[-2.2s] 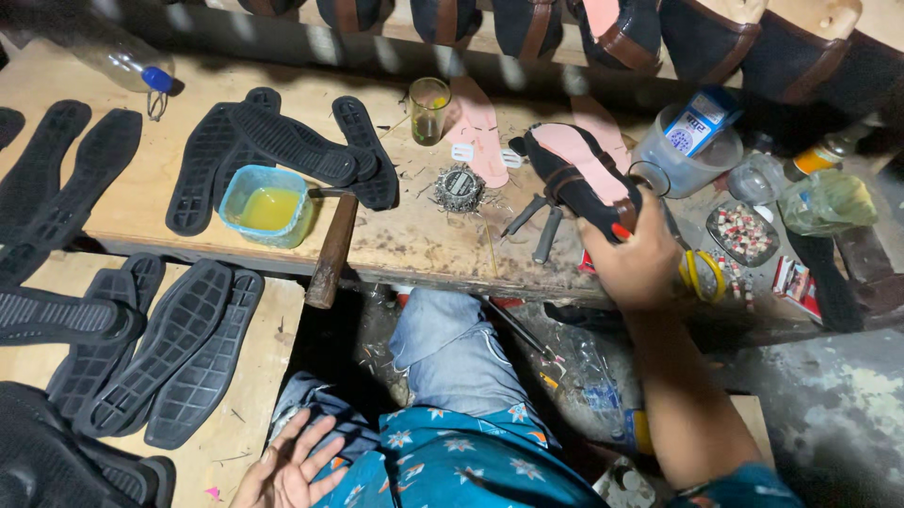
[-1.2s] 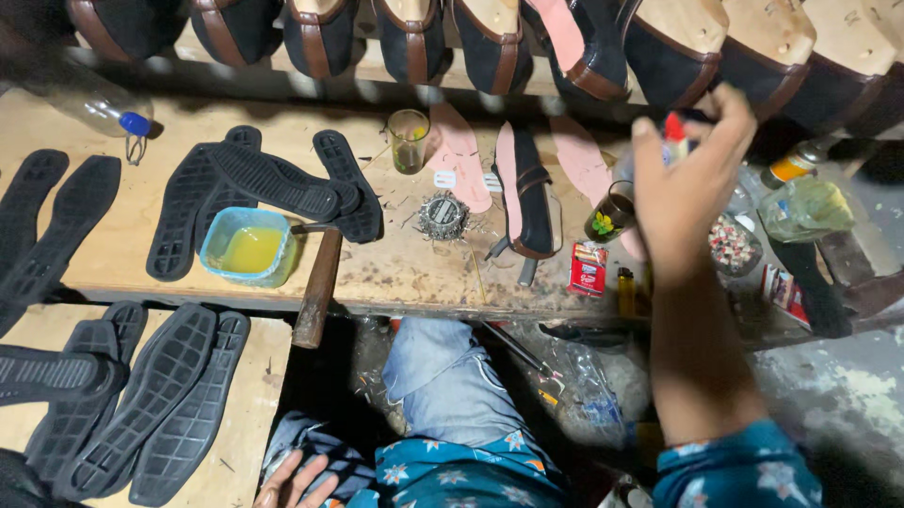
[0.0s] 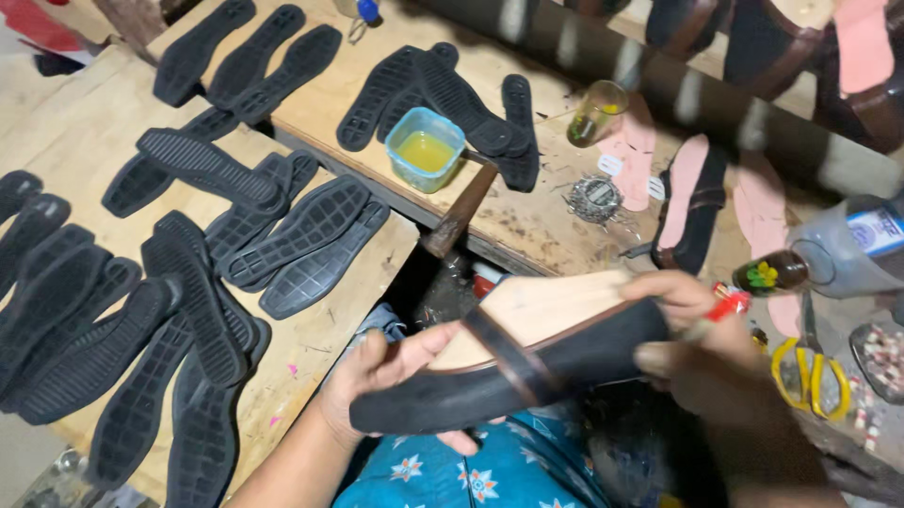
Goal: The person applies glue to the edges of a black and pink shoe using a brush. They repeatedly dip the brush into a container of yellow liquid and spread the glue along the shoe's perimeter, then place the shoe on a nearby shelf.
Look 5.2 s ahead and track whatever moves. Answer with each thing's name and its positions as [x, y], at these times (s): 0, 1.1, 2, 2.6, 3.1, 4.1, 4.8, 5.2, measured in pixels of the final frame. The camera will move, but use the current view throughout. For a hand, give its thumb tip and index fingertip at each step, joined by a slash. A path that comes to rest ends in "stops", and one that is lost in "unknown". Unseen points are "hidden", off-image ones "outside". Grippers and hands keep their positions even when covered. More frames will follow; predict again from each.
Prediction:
cream brush with red tip: [710, 319] [449, 114] [476, 235] [450, 308] [462, 280] [441, 301] [396, 248] [377, 248]
black shoe with pink bottom and brown strap: [511, 356] [306, 398] [353, 346] [348, 348] [351, 346] [343, 345] [292, 300] [272, 295]
left hand: [363, 338]/[474, 330] [234, 408]/[337, 374] [305, 357]/[333, 303] [310, 371]/[320, 300] [327, 378]/[310, 302] [317, 370]/[304, 305] [261, 325]/[260, 265] [244, 324]/[238, 259]
right hand: [646, 346]/[618, 292] [434, 116]/[443, 116] [461, 242]/[456, 218] [420, 304]/[423, 288] [436, 281]/[440, 266] [415, 309]/[416, 289] [355, 262]/[348, 240] [336, 256]/[329, 233]

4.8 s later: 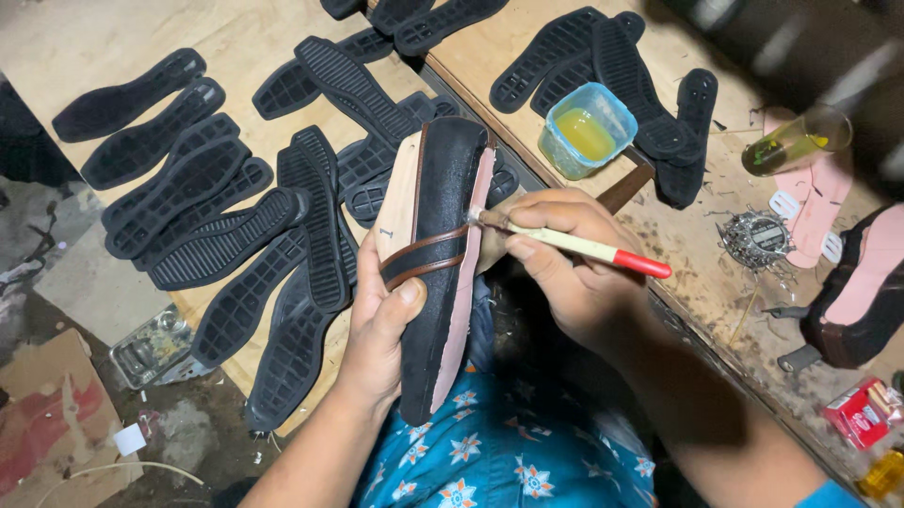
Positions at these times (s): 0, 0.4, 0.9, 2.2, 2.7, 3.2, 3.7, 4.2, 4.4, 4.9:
cream brush with red tip: [569, 244] [554, 239] [562, 241] [564, 237] [535, 287] [559, 273] [552, 287] [527, 323] [559, 298] [535, 310]
left hand: [416, 283]/[407, 212] [406, 279]/[392, 202] [405, 281]/[389, 207] [420, 286]/[382, 210] [414, 284]/[399, 221] [411, 289]/[406, 223] [410, 280]/[407, 228] stops
right hand: [517, 244]/[521, 220] [503, 234]/[507, 208] [506, 242]/[510, 217] [510, 246]/[509, 223] [487, 276]/[500, 250] [504, 265]/[514, 239] [496, 279]/[505, 255] [482, 310]/[479, 286] [503, 288]/[514, 262] [482, 299]/[492, 276]

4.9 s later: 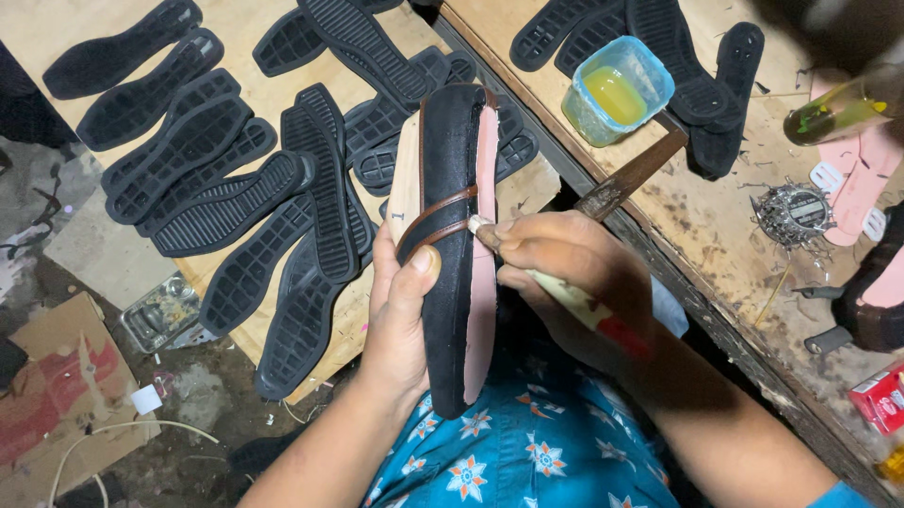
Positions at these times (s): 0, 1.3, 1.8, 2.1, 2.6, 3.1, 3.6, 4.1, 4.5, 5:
cream brush with red tip: [561, 289] [638, 70] [670, 112] [618, 216] [592, 282] [565, 250] [470, 219] [479, 223] [483, 247] [484, 297]
black shoe with pink bottom and brown strap: [448, 246] [429, 279] [445, 269] [471, 272] [469, 268] [440, 220] [344, 217] [328, 242] [343, 241] [341, 237]
left hand: [426, 250]/[422, 205] [356, 266]/[449, 259] [390, 250]/[462, 236] [423, 269]/[453, 212] [438, 281]/[434, 205] [435, 257]/[404, 176] [348, 261]/[301, 176] [324, 287]/[284, 193] [342, 285]/[298, 193] [338, 278]/[295, 188]
right hand: [502, 275]/[516, 252] [622, 85]/[638, 78] [642, 116]/[625, 124] [585, 234]/[570, 211] [551, 282]/[557, 254] [516, 247]/[532, 217] [422, 229]/[420, 195] [429, 233]/[424, 204] [429, 252]/[427, 220] [438, 301]/[432, 268]

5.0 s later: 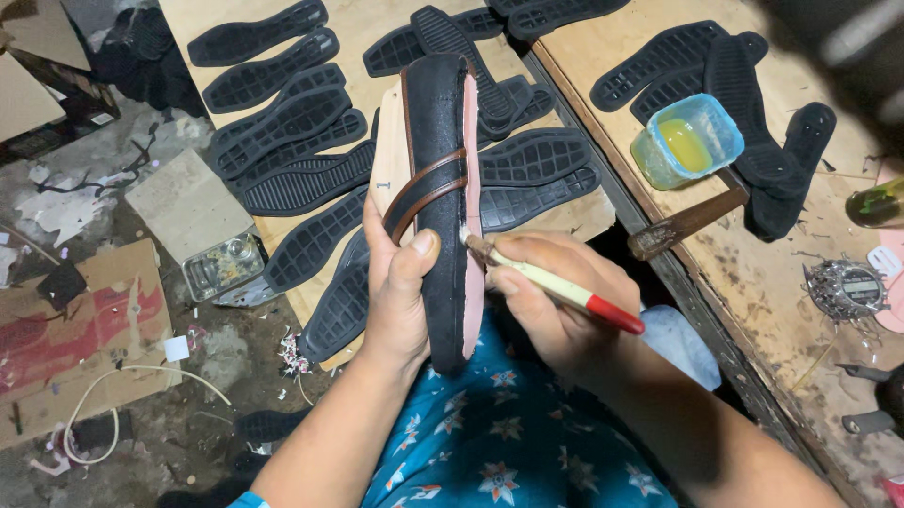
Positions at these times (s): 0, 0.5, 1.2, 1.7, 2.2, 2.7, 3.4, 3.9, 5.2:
cream brush with red tip: [551, 282] [592, 250] [573, 272] [563, 303] [556, 340] [582, 278] [573, 307] [589, 358] [732, 110]
black shoe with pink bottom and brown strap: [432, 209] [459, 223] [451, 219] [444, 220] [444, 223] [459, 232] [456, 232] [462, 233] [415, 264]
left hand: [429, 238]/[397, 163] [452, 249]/[424, 172] [447, 233]/[422, 172] [439, 224]/[419, 176] [440, 228]/[410, 181] [452, 229]/[438, 182] [445, 216]/[441, 186] [451, 203]/[470, 168] [449, 297]/[437, 267]
right hand: [508, 278]/[510, 247] [542, 242]/[549, 213] [530, 265]/[530, 233] [518, 297]/[524, 263] [505, 320]/[522, 291] [536, 274]/[542, 243] [527, 304]/[531, 268] [549, 336]/[559, 304] [714, 118]/[727, 118]

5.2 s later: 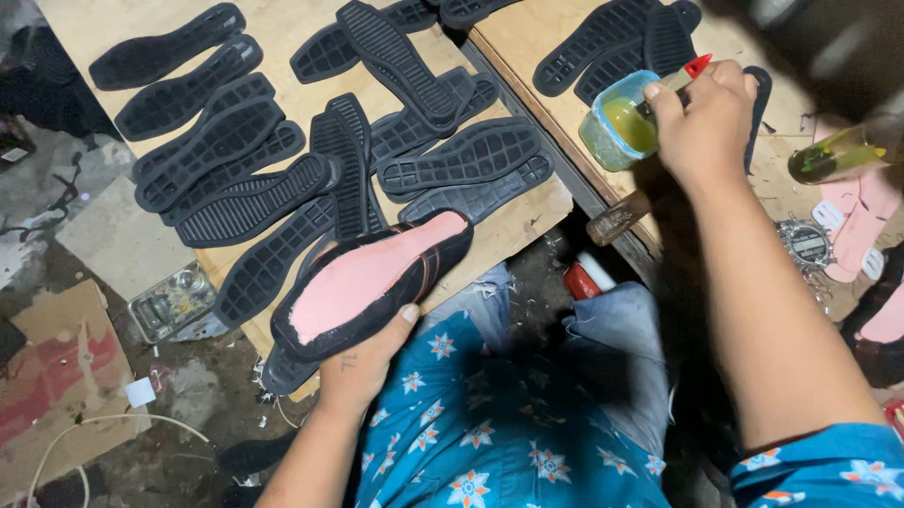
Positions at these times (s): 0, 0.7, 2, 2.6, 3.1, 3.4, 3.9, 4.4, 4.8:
cream brush with red tip: [672, 83] [726, 107] [663, 254] [643, 293] [632, 321] [646, 308] [632, 308] [627, 367] [639, 294]
black shoe with pink bottom and brown strap: [373, 282] [389, 286] [504, 228] [501, 233] [493, 228] [493, 230] [493, 232] [490, 235] [501, 242]
left hand: [412, 312]/[396, 282] [425, 319]/[351, 240] [529, 260]/[509, 231] [525, 271]/[511, 223] [516, 270]/[497, 209] [516, 268]/[497, 212] [513, 271]/[496, 211] [513, 274]/[483, 201] [519, 259]/[499, 204]
right hand: [656, 93]/[668, 92] [697, 105]/[690, 110] [613, 255]/[612, 228] [597, 287]/[604, 261] [579, 315]/[593, 287] [599, 302]/[605, 274] [585, 302]/[593, 278] [576, 357]/[584, 327] [597, 286]/[604, 260]

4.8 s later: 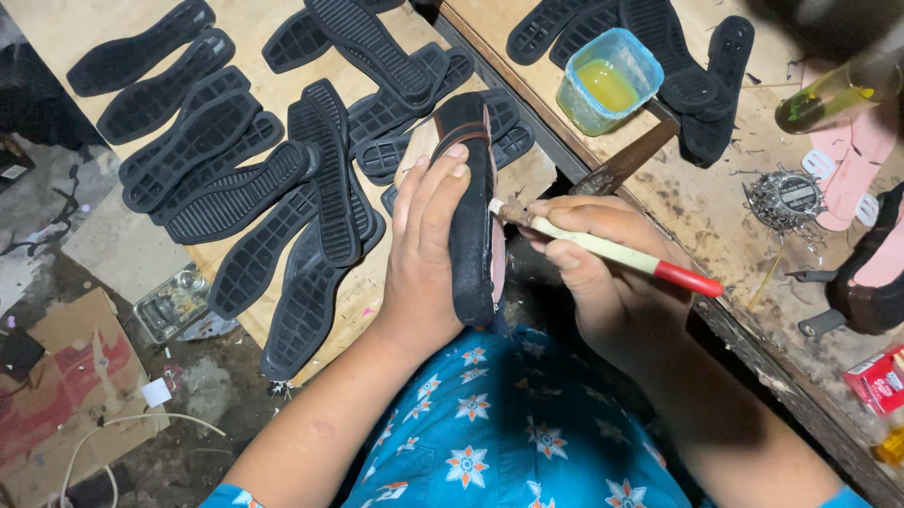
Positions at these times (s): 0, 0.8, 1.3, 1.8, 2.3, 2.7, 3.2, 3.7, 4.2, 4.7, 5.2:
cream brush with red tip: [605, 248] [612, 274] [598, 243] [598, 271] [596, 277] [596, 285] [586, 299] [593, 292] [576, 317] [576, 310] [587, 314]
black shoe with pink bottom and brown strap: [469, 209] [464, 208] [467, 210] [464, 212] [466, 215] [466, 217] [474, 223] [480, 229] stops
left hand: [492, 226]/[459, 169] [488, 242]/[449, 162] [491, 234]/[453, 156] [488, 238]/[446, 154] [490, 241]/[449, 156] [496, 239]/[447, 156] [507, 247]/[457, 156] [509, 262]/[464, 161] [511, 269]/[465, 162] [518, 271]/[468, 168] [515, 276]/[478, 172]
right hand: [564, 244]/[568, 217] [567, 270]/[567, 248] [557, 242]/[555, 220] [554, 270]/[549, 251] [554, 271]/[555, 247] [552, 277]/[553, 252] [541, 288]/[549, 260] [552, 278]/[560, 254] [528, 299]/[540, 276] [531, 294]/[543, 270] [541, 295]/[550, 276]

